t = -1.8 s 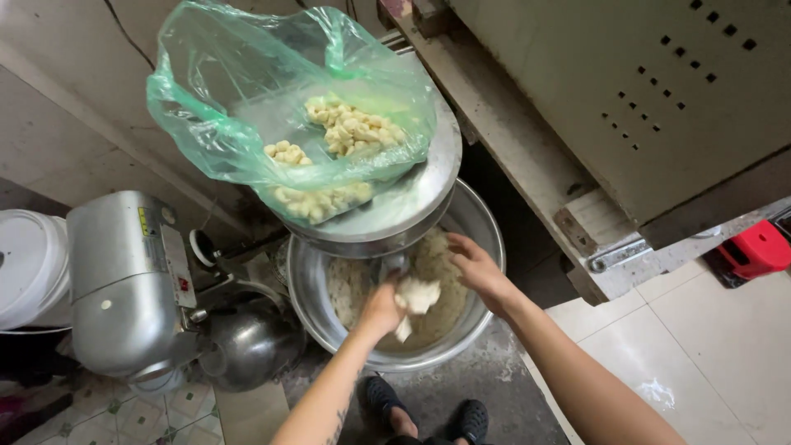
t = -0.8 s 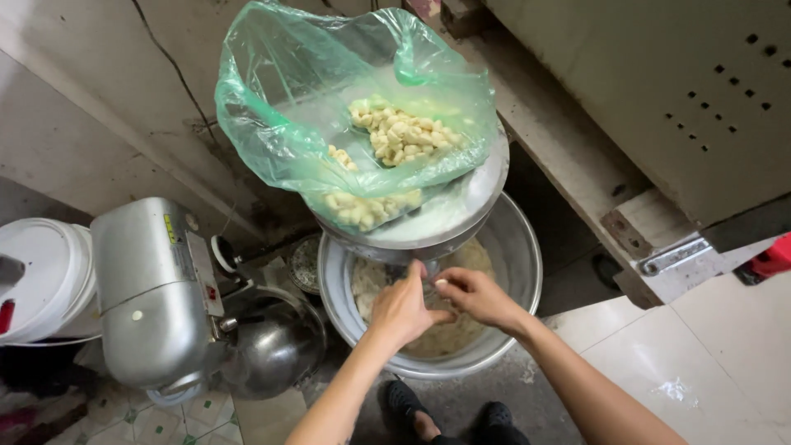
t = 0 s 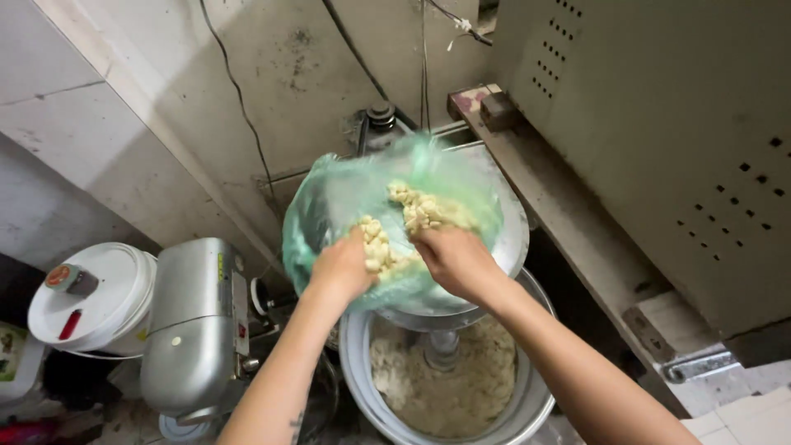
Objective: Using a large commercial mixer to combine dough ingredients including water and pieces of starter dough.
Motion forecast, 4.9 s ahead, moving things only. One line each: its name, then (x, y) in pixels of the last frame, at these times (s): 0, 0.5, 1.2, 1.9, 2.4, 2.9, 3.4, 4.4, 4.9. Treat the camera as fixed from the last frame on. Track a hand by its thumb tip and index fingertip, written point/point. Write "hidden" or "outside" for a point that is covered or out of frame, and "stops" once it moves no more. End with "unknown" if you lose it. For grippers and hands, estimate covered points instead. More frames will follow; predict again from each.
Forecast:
green plastic bag: (389, 225) (392, 246) (395, 239) (396, 229) (386, 243) (397, 242) (398, 246) (395, 237) (395, 237)
clump of starter dough pieces: (378, 251) (387, 273) (372, 217) (358, 179) (404, 242) (416, 235) (423, 234) (423, 261) (515, 355)
left hand: (375, 280)/(357, 228) (371, 291)/(392, 230) (363, 217)/(348, 186) (349, 168)/(359, 163) (419, 257)/(433, 237) (409, 254)/(409, 217) (431, 275)/(409, 248) (422, 279)/(431, 214) (527, 373)/(500, 312)
right hand: (417, 245)/(410, 234) (402, 277)/(400, 250) (414, 251)/(424, 252) (408, 280)/(406, 240) (445, 290)/(438, 276) (452, 281)/(454, 273) (450, 280)/(443, 263) (460, 210)/(423, 238) (539, 327)/(509, 343)

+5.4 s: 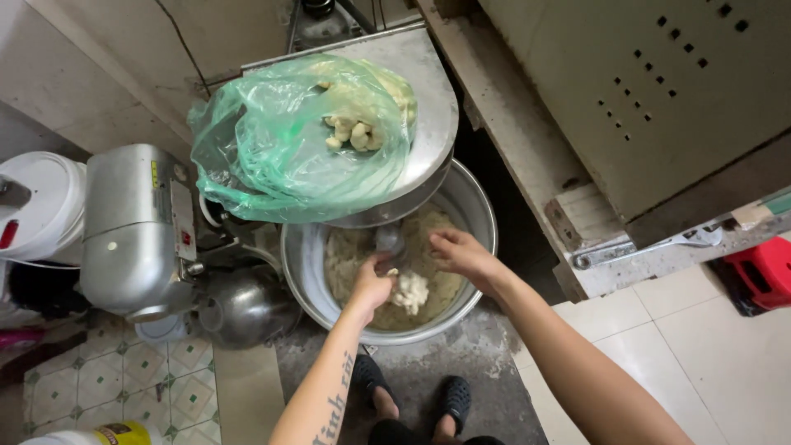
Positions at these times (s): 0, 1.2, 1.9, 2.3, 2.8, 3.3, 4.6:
green plastic bag: (303, 138) (303, 138) (303, 138) (303, 138) (314, 129) (320, 133) (301, 127)
clump of starter dough pieces: (356, 124) (356, 124) (356, 124) (356, 124) (350, 121) (367, 119) (325, 108)
left hand: (396, 277)/(388, 256) (340, 254)/(338, 256) (329, 253)/(334, 247) (307, 265)/(319, 257) (307, 124)/(310, 114) (366, 122)/(343, 82) (304, 81)/(315, 88)
right hand: (432, 237)/(426, 240) (376, 197)/(369, 197) (380, 210)/(375, 210) (319, 162)/(309, 136) (378, 115)/(412, 55) (399, 141)/(418, 118) (358, 98)/(367, 96)

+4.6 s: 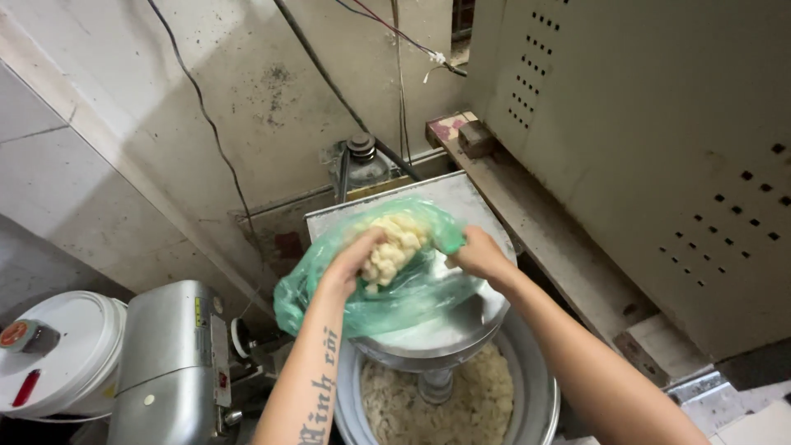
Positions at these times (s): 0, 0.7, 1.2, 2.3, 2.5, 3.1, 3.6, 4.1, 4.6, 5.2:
green plastic bag: (377, 272) (407, 291) (547, 404) outside (508, 443) (563, 440) outside outside outside outside
clump of starter dough pieces: (392, 250) (432, 256) (534, 356) (516, 392) (510, 379) (416, 411) hidden hidden hidden hidden
clump of starter dough pieces: hidden hidden hidden hidden (548, 418) (596, 441) outside (608, 440) (551, 413) (517, 396)
left hand: (385, 234)/(390, 236) (451, 253)/(437, 225) (540, 330)/(548, 327) (511, 363)/(530, 363) (496, 350)/(520, 348) (409, 403)/(421, 381) (397, 402)/(401, 398) outside/(543, 435) (548, 414)/(539, 382) (507, 383)/(522, 377)
right hand: (443, 252)/(446, 247) (475, 230)/(461, 227) (632, 366)/(614, 339) (541, 420)/(552, 389) (559, 418)/(571, 399) (611, 443)/(632, 433) outside/(663, 441) outside/(601, 429) (557, 419)/(548, 406) (607, 407)/(588, 409)

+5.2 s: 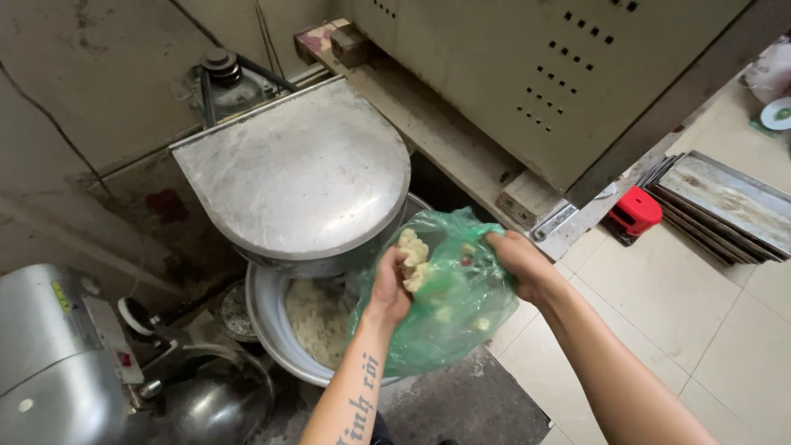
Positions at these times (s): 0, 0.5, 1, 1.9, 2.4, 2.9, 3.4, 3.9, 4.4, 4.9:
green plastic bag: (439, 294) (433, 288) (424, 287) (450, 282) (439, 285) (444, 297) (451, 298) (420, 287) (449, 290) (469, 286)
clump of starter dough pieces: (414, 258) (422, 261) (421, 242) (436, 254) (428, 257) (437, 266) (421, 246) (429, 236) (448, 249) (440, 268)
left hand: (404, 250)/(416, 243) (412, 255)/(423, 238) (431, 247)/(422, 228) (436, 241)/(438, 232) (433, 242)/(430, 238) (431, 246)/(438, 244) (402, 220)/(426, 218) (411, 213)/(424, 210) (457, 259)/(449, 236) (439, 258)/(446, 252)
right hand: (478, 237)/(466, 245) (470, 232)/(460, 242) (454, 226)/(460, 204) (489, 260)/(481, 254) (488, 253)/(473, 246) (495, 246)/(480, 253) (491, 250)/(476, 258) (467, 253)/(447, 260) (502, 259)/(481, 262) (519, 265)/(497, 264)

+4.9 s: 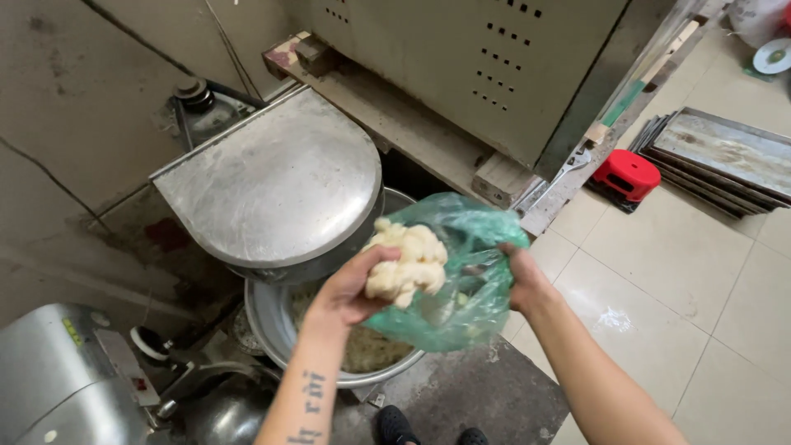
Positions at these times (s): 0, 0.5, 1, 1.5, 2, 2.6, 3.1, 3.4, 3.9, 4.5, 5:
green plastic bag: (451, 274) (484, 253) (472, 251) (458, 231) (448, 229) (449, 229) (523, 243) (573, 270) (694, 292) outside outside
clump of starter dough pieces: (405, 261) (323, 309) hidden hidden hidden hidden hidden hidden hidden hidden hidden
small starter dough piece: hidden hidden hidden hidden (434, 295) (433, 292) (322, 319) hidden hidden hidden hidden
left hand: (400, 251)/(413, 244) (336, 308)/(320, 291) (379, 298)/(384, 294) (459, 278)/(449, 275) (435, 290)/(442, 286) (439, 295)/(438, 290) (313, 311)/(331, 304) (318, 314)/(325, 304) (588, 277)/(578, 253) outside outside
right hand: (498, 247)/(477, 248) (531, 244)/(511, 241) (522, 246)/(503, 240) (503, 231)/(474, 222) (497, 215)/(464, 210) (491, 214)/(466, 196) (567, 238)/(550, 232) (645, 266)/(622, 265) (784, 308)/(781, 302) outside outside

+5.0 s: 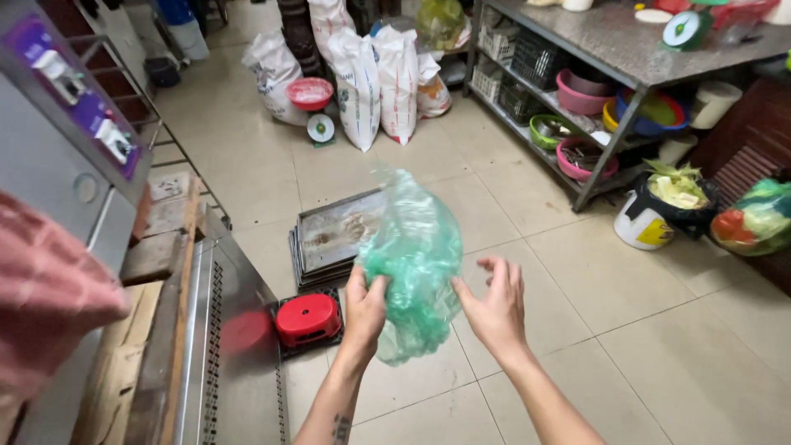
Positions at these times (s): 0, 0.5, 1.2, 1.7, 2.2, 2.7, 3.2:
green plastic bag: (412, 269) (376, 209) (305, 310) (302, 308) hidden hidden hidden
left hand: (381, 276)/(381, 252) (310, 206)/(307, 198) (273, 351)/(264, 357) (291, 314)/(275, 328) (417, 116)/(403, 110) (486, 86)/(490, 71) (490, 54)/(493, 51)
right hand: (454, 281)/(471, 267) (429, 188)/(422, 187) (345, 173)/(340, 181) (351, 181)/(350, 191) (404, 118)/(396, 128) (483, 76)/(476, 87) (526, 49)/(530, 56)

